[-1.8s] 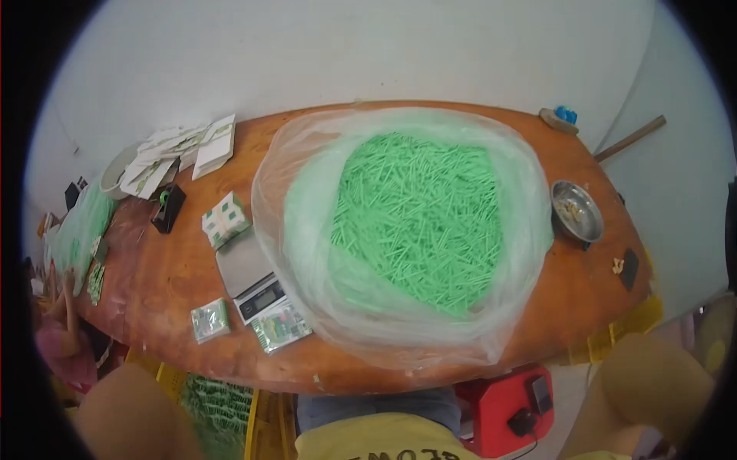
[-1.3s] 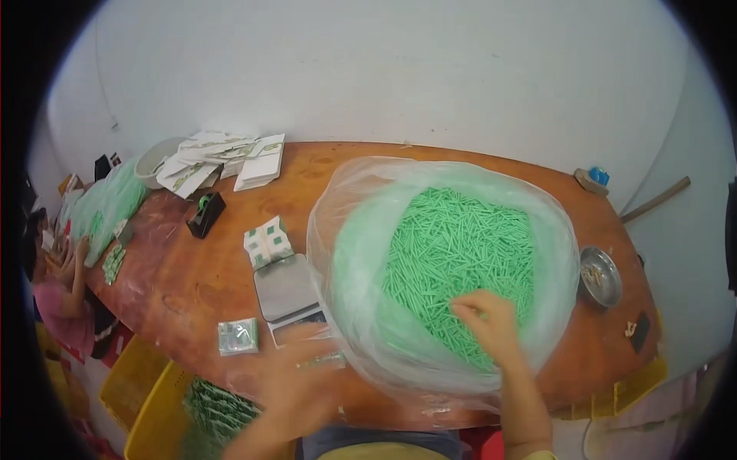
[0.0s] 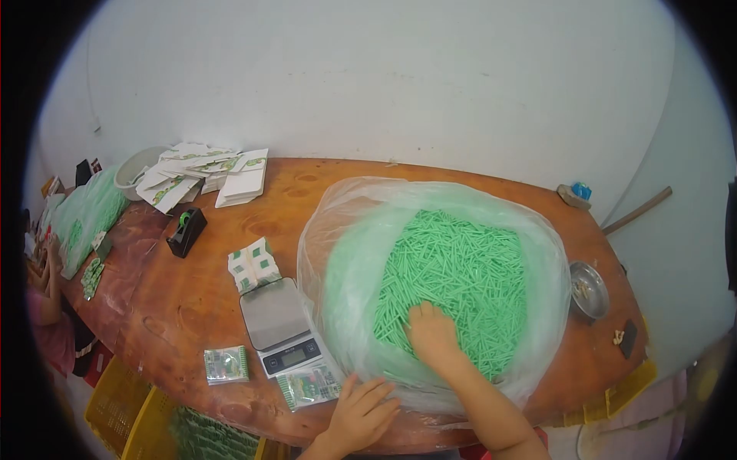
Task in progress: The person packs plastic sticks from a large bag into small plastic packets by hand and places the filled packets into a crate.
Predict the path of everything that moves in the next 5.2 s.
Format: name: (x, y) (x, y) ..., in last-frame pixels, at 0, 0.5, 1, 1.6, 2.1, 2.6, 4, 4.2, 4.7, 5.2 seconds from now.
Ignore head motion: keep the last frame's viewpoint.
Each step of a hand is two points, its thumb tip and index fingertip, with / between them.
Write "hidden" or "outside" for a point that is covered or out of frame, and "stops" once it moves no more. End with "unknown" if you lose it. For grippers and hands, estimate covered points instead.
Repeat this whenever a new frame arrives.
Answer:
small clear printed plastic packet: (309, 386) (309, 386) (309, 386) (306, 379) (306, 383) (441, 344) hidden hidden hidden hidden
bunch of green plastic sticks: hidden (450, 305) (456, 286) (464, 287) (465, 307) (475, 315) hidden hidden hidden hidden
bunch of green plastic sticks: hidden hidden hidden hidden hidden hidden hidden hidden (441, 285) (442, 306)
left hand: (393, 412)/(396, 403) (406, 284)/(400, 256) (452, 253)/(439, 229) (318, 404)/(321, 390) (317, 405)/(308, 406) (432, 356)/(422, 351) (178, 448)/(169, 442) (183, 436)/(174, 428) (343, 369)/(341, 349) (438, 293)/(444, 282)
right hand: (414, 325)/(418, 319) (452, 310)/(454, 304) (448, 290)/(446, 280) (450, 287)/(450, 288) (452, 299)/(445, 314) (464, 303)/(440, 310) (408, 256)/(416, 256) (402, 254)/(408, 256) (441, 293)/(452, 292) (436, 309)/(429, 308)

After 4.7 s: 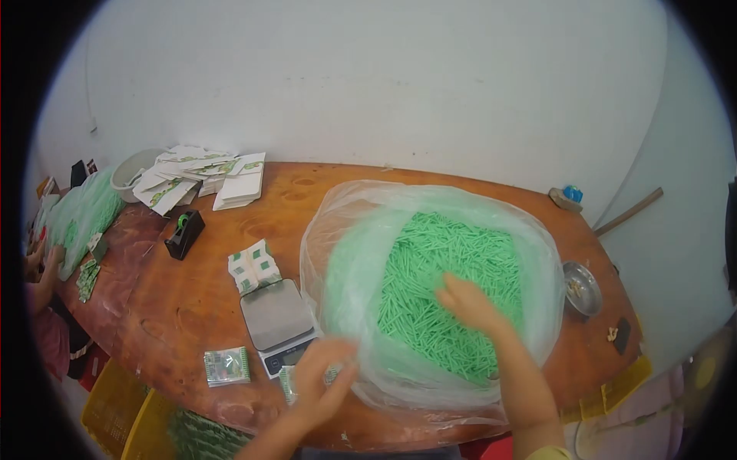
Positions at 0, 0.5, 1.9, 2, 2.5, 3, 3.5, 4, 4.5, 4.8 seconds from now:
small clear printed plastic packet: (310, 383) (310, 383) (310, 383) (310, 383) (310, 383) (310, 383) (310, 383) (310, 380) (329, 392) (425, 358)
bunch of green plastic sticks: (440, 283) (441, 303) (466, 314) hidden hidden hidden hidden (442, 326) (467, 318) (469, 327)
left hand: (350, 363)/(348, 343) (438, 290)/(443, 280) (327, 310)/(329, 285) (295, 344)/(293, 325) (326, 436)/(329, 431) (371, 440)/(371, 432) (447, 342)/(449, 335) (316, 408)/(319, 392) (336, 399)/(332, 394) (419, 373)/(410, 365)
right hand: (440, 291)/(450, 290) (436, 305)/(428, 306) (458, 314)/(462, 312) (443, 321)/(441, 317) (466, 286)/(470, 291) (445, 286)/(451, 282) (461, 313)/(445, 314) (425, 324)/(422, 328) (457, 312)/(446, 320) (465, 305)/(439, 314)

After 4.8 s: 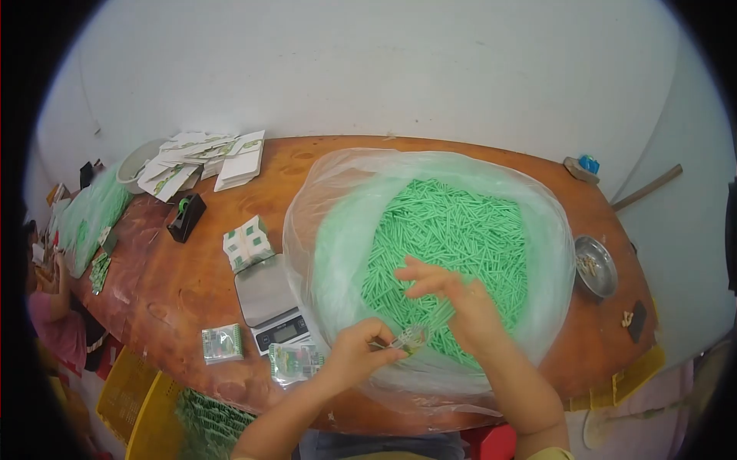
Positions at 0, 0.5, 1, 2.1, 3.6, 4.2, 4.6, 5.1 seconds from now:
small clear printed plastic packet: (409, 339) (359, 357) hidden hidden hidden hidden hidden hidden
small clear printed plastic packet: (295, 362) (295, 362) (295, 362) (295, 362) (294, 364) (400, 314) (417, 306) (391, 256)
bunch of green plastic sticks: hidden hidden hidden (432, 238) (446, 276) (482, 248) (436, 286) (388, 259)
left hand: (400, 355)/(391, 346) (345, 376)/(345, 348) (214, 443)/(216, 444) (235, 398)/(224, 381) (293, 390)/(297, 379) (399, 326)/(385, 319) (420, 319)/(403, 311) (386, 256)/(387, 249)
right hand: (438, 283)/(410, 292) (384, 366)/(373, 349) (325, 398)/(310, 390) (427, 242)/(434, 240) (431, 278)/(430, 271) (460, 242)/(454, 233) (440, 249)/(422, 271) (451, 327)/(459, 314)

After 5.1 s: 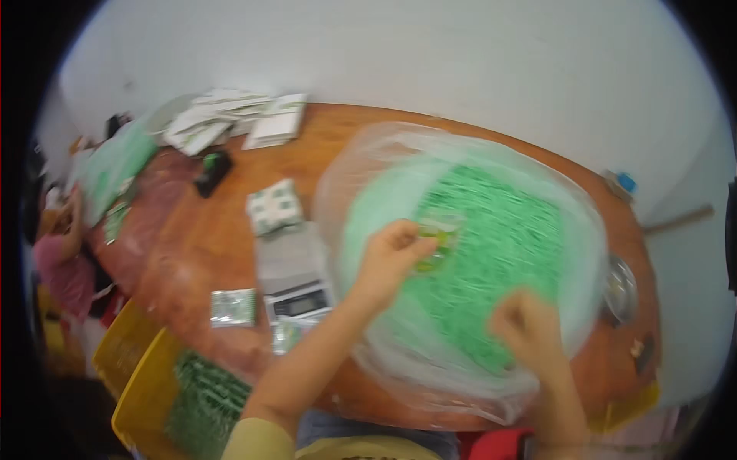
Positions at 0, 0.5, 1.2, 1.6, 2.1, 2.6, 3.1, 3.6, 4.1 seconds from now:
small clear printed plastic packet: (434, 243) (345, 315) (154, 378) hidden hidden hidden hidden hidden hidden
bunch of green plastic sticks: (434, 246) (360, 307) (154, 378) hidden hidden hidden hidden hidden hidden
single plastic stick: hidden hidden hidden hidden hidden hidden hidden (519, 228) (657, 276)
left hand: (432, 243)/(434, 236) (346, 325)/(355, 304) (158, 380)/(154, 372) (209, 399)/(205, 399) (164, 375)/(163, 371) (331, 385)/(335, 391) (332, 382)/(333, 387) (334, 381)/(335, 387) (339, 381)/(338, 386)
right hand: (488, 331)/(498, 318) (473, 344)/(480, 307) (339, 349)/(333, 334) (455, 328)/(452, 319) (484, 357)/(485, 351) (500, 258)/(501, 256) (496, 228)/(485, 217) (514, 231)/(516, 233) (664, 280)/(667, 278)

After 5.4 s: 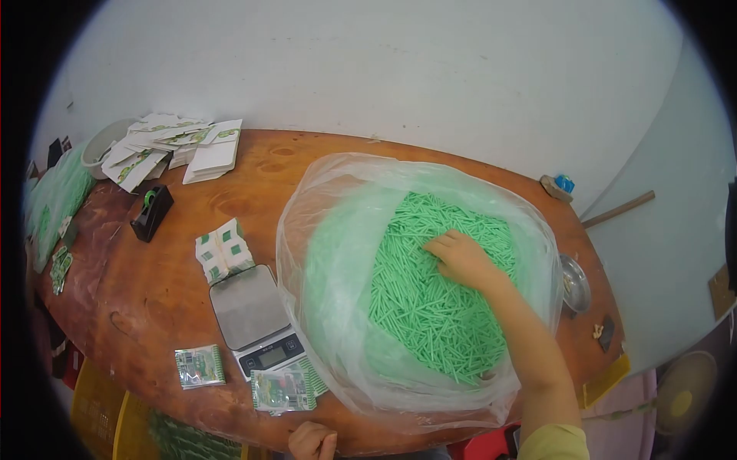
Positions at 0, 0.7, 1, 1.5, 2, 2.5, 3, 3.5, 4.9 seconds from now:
small clear printed plastic packet: (282, 390) (282, 390) (282, 390) (282, 390) (282, 390) (282, 390) (282, 390) (283, 381) (409, 352)
bunch of green plastic sticks: hidden hidden (434, 250) (434, 283) (453, 283) (468, 271) (445, 291) (473, 294) (498, 281)
left hand: (334, 434)/(332, 437) (336, 434)/(333, 438) (334, 434)/(331, 438) (447, 294)/(413, 254) (461, 262)/(450, 230) (369, 291)/(354, 247) (288, 415)/(281, 394) (290, 407)/(292, 395) (404, 369)/(401, 352)
right hand: (445, 264)/(430, 251) (419, 260)/(426, 249) (430, 253)/(438, 249) (432, 291)/(440, 279) (450, 290)/(455, 279) (452, 278)/(455, 270) (434, 287)/(429, 284) (450, 292)/(448, 299) (467, 296)/(475, 287)

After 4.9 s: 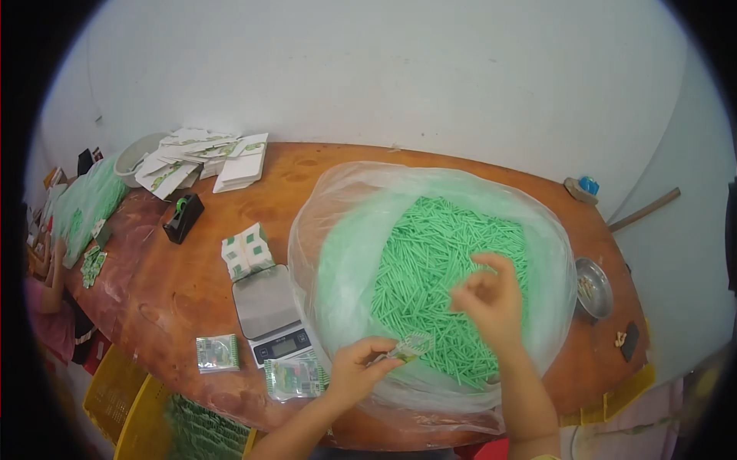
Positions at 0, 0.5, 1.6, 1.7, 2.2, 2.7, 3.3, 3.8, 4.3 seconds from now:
small clear printed plastic packet: (409, 348) (403, 365) hidden hidden hidden hidden hidden hidden hidden
bunch of green plastic sticks: (484, 276) (399, 367) hidden hidden hidden hidden hidden hidden hidden
bunch of green plastic sticks: hidden hidden hidden hidden (441, 247) (471, 262) (462, 316) (438, 286) (438, 273)
left hand: (397, 363)/(396, 346) (375, 387)/(381, 368) (167, 426)/(160, 424) (161, 419)/(156, 416) (328, 355)/(329, 341) (422, 230)/(442, 234) (271, 387)/(271, 377) (289, 398)/(292, 387) (287, 396)/(289, 390)
right hand: (451, 291)/(460, 282) (403, 380)/(407, 369) (425, 259)/(434, 253) (426, 257)/(435, 252) (437, 255)/(444, 251) (461, 256)/(465, 249) (433, 312)/(451, 321) (421, 292)/(446, 295) (431, 276)/(442, 279)

